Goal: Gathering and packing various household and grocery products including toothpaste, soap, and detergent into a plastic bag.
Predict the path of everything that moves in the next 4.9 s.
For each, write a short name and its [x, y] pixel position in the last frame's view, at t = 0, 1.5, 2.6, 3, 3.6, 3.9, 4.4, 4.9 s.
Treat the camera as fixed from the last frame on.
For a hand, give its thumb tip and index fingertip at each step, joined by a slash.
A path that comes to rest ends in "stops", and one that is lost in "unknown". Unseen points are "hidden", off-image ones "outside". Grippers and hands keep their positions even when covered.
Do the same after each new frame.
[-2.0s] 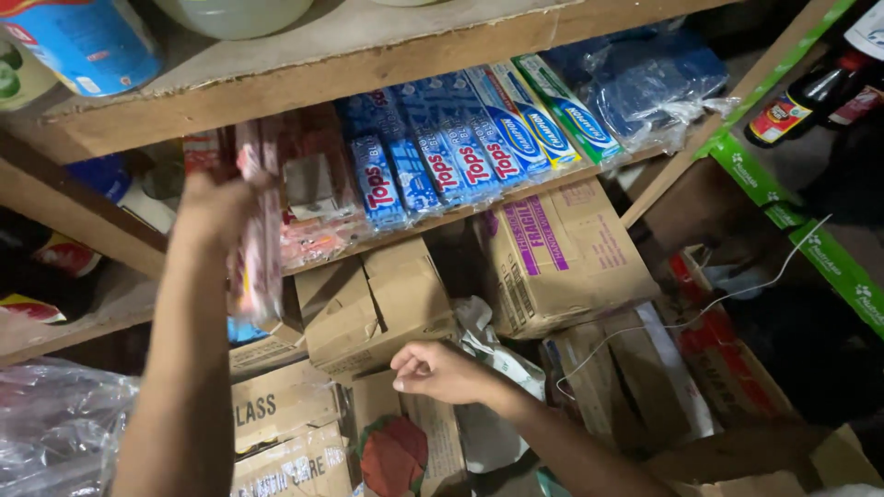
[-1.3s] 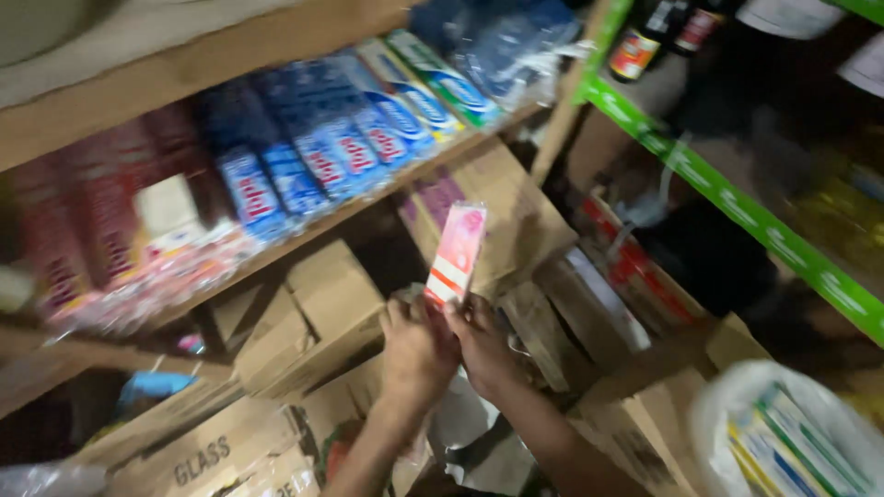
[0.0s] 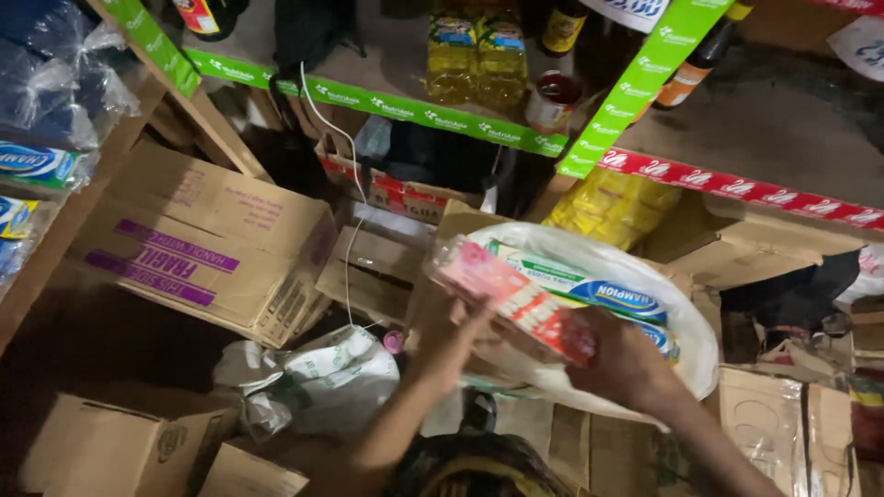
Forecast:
pink Tops Family Care soap bar pack: [511, 300] [572, 319] [584, 316] [582, 316] [575, 309] [569, 312] [574, 311] [557, 307]
left hand: [485, 303]/[489, 289] [483, 292]/[471, 272] [482, 306]/[484, 255] [470, 303]/[474, 249] [471, 309]/[467, 241] [472, 308]/[468, 249] [474, 306]/[471, 245] [451, 318]/[433, 270]
right hand: [566, 369]/[572, 314] [657, 373]/[660, 325] [655, 369]/[669, 322] [654, 366]/[663, 318] [649, 374]/[653, 308] [652, 373]/[656, 307] [653, 373]/[653, 312] [617, 346]/[607, 285]

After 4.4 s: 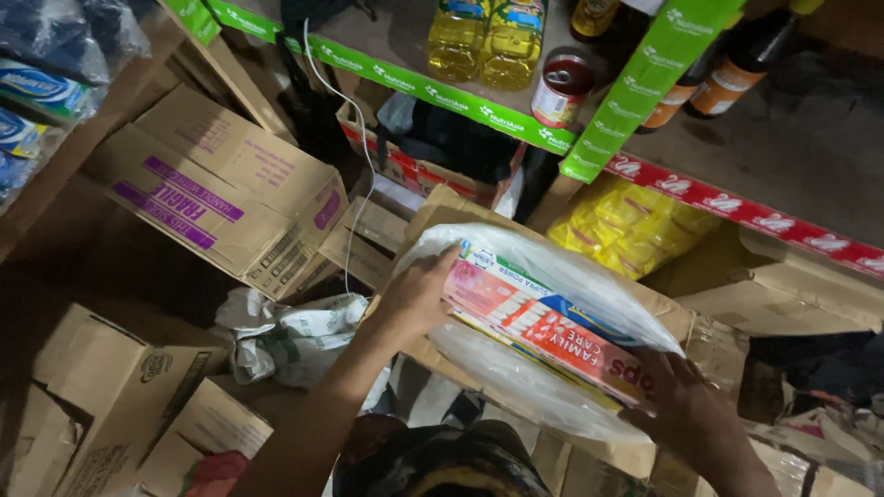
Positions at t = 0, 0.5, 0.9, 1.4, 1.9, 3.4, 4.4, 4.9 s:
blue Tops Royal Blue soap bar: hidden outside outside outside outside outside outside [34, 341]
left hand: [447, 304]/[453, 241] [410, 313]/[401, 262] [283, 353]/[268, 317] [126, 343]/[127, 335] outside/[0, 304] outside outside [43, 354]/[25, 333]
right hand: [621, 410]/[635, 346] [588, 374]/[592, 308] [461, 345]/[459, 296] [245, 371]/[236, 348] [72, 297]/[75, 288] outside [30, 307]/[26, 304] [26, 242]/[43, 223]

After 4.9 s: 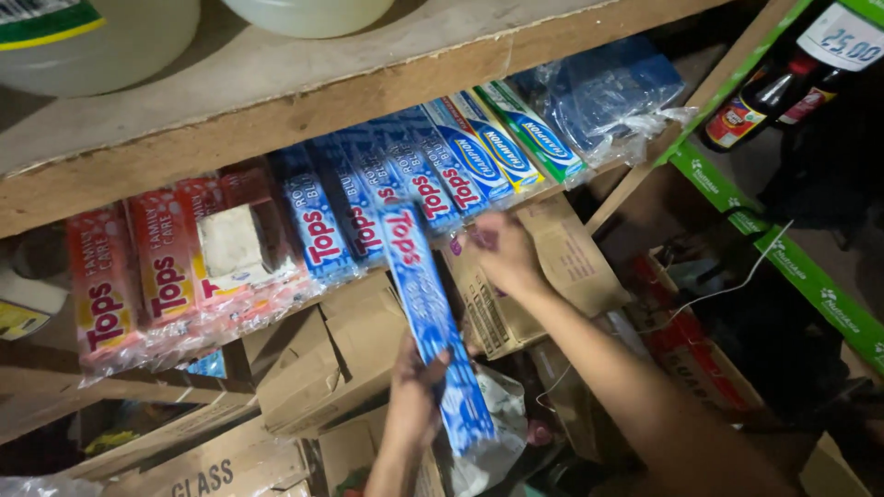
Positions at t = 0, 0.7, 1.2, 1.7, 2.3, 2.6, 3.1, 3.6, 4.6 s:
blue Tops Royal Blue soap bar: [432, 329] [420, 353] [426, 354] [425, 351] [442, 330] [487, 306] hidden hidden hidden
blue Tops Royal Blue soap bar: [442, 166] [431, 157] [428, 158] [415, 169] [491, 200] [543, 300] [616, 351] outside outside
left hand: [445, 351]/[437, 321] [440, 392]/[429, 358] [440, 392]/[430, 355] [438, 370]/[429, 335] [453, 346]/[451, 324] [478, 330]/[492, 313] [603, 397]/[599, 374] [773, 460]/[757, 433] outside
right hand: [460, 242]/[470, 231] [421, 218]/[442, 204] [446, 215]/[479, 180] [425, 229]/[462, 181] [507, 282]/[536, 265] [545, 394]/[572, 362] [603, 480]/[655, 445] outside outside

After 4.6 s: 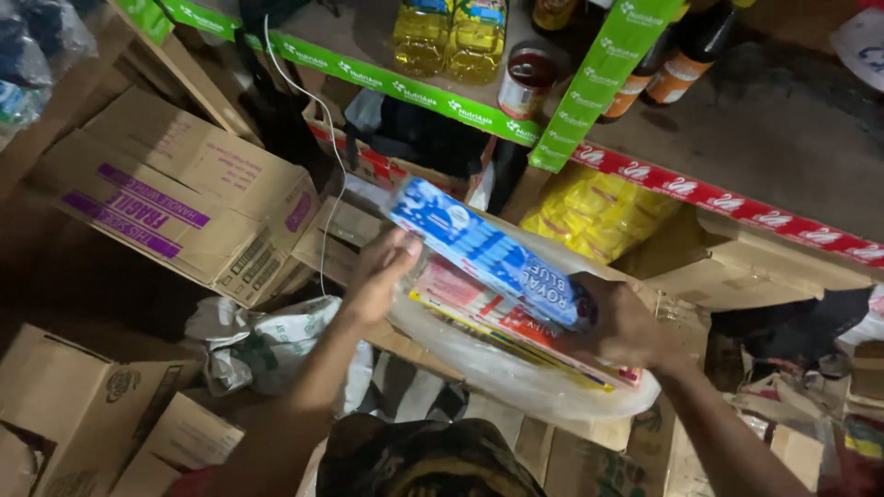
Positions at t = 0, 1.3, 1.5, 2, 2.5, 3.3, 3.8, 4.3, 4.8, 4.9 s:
blue Tops Royal Blue soap bar: [490, 257] [530, 277] [535, 274] [530, 278] [535, 281] [547, 292] [538, 292] [552, 306] stops
white plastic bag: [525, 345] [522, 321] [525, 322] [523, 320] [528, 319] [528, 331] [522, 328] [513, 327] stops
left hand: [404, 241]/[416, 224] [460, 225]/[457, 214] [464, 243]/[467, 230] [452, 237]/[458, 230] [458, 230]/[455, 228] [448, 267]/[432, 244] [445, 250]/[443, 244] [545, 331]/[549, 277] [557, 351]/[554, 294] [557, 347]/[553, 293]
right hand: [562, 339]/[567, 296] [587, 340]/[588, 283] [584, 336]/[584, 272] [587, 343]/[584, 286] [578, 357]/[598, 273] [649, 330]/[654, 305] [626, 338]/[632, 312] [651, 352]/[658, 312] [626, 334]/[626, 311] [626, 333]/[625, 311]

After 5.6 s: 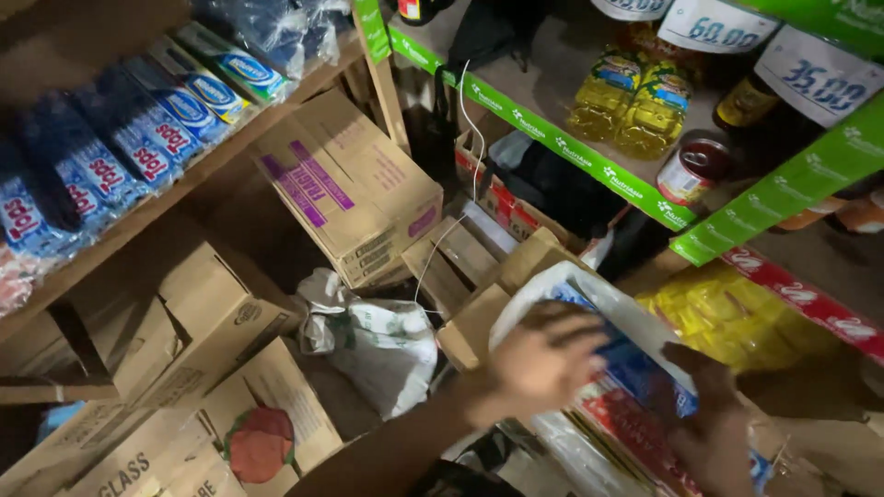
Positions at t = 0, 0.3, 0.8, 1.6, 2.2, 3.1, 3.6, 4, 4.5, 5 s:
cardboard box with purple fragile labels: [348, 186] [348, 186] [329, 181] [347, 193] [317, 210] [334, 184] [346, 196] [348, 210] [329, 221] [329, 221]
left hand: [594, 373]/[600, 339] [434, 288]/[435, 276] [388, 242]/[379, 231] [391, 236]/[389, 211] [320, 287]/[304, 270] [334, 241]/[315, 221] [375, 262]/[371, 263] [422, 299]/[416, 309] [315, 194]/[326, 196] [281, 194]/[290, 197]
right hand: [661, 388]/[675, 354] [603, 371]/[605, 337] [468, 310]/[460, 274] [418, 265]/[416, 260] [369, 246]/[361, 236] [405, 163]/[406, 145] [413, 147]/[414, 141] [397, 194]/[400, 183] [367, 184]/[363, 188] [332, 173]/[325, 175]

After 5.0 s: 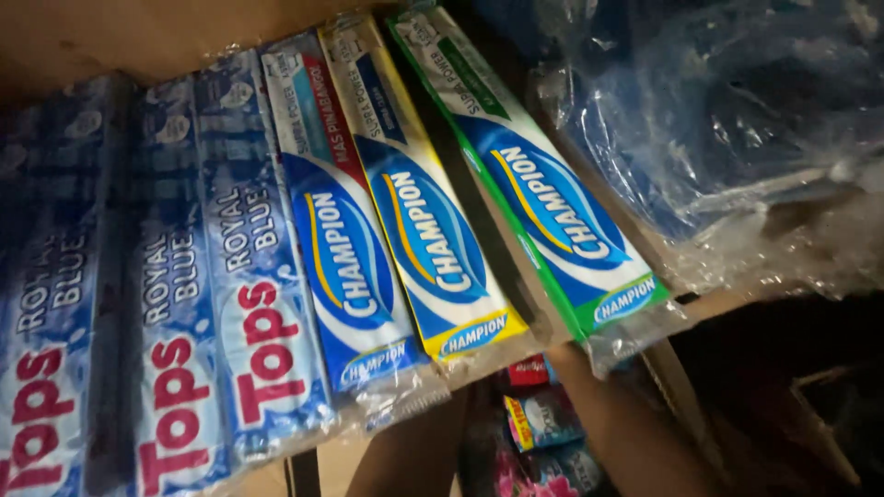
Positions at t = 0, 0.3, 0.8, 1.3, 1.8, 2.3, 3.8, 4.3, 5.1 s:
yellow Surf detergent sachets: hidden hidden hidden [543, 329] [523, 443] outside hidden hidden hidden
left hand: [463, 296]/[472, 302] [401, 338]/[407, 340] [455, 304]/[453, 303] [501, 312]/[494, 303] [452, 477]/[471, 459] outside unknown
right hand: [540, 273]/[527, 265] [522, 279]/[513, 272] [515, 290]/[514, 286] [582, 316]/[587, 314] [618, 475]/[624, 469] outside unknown

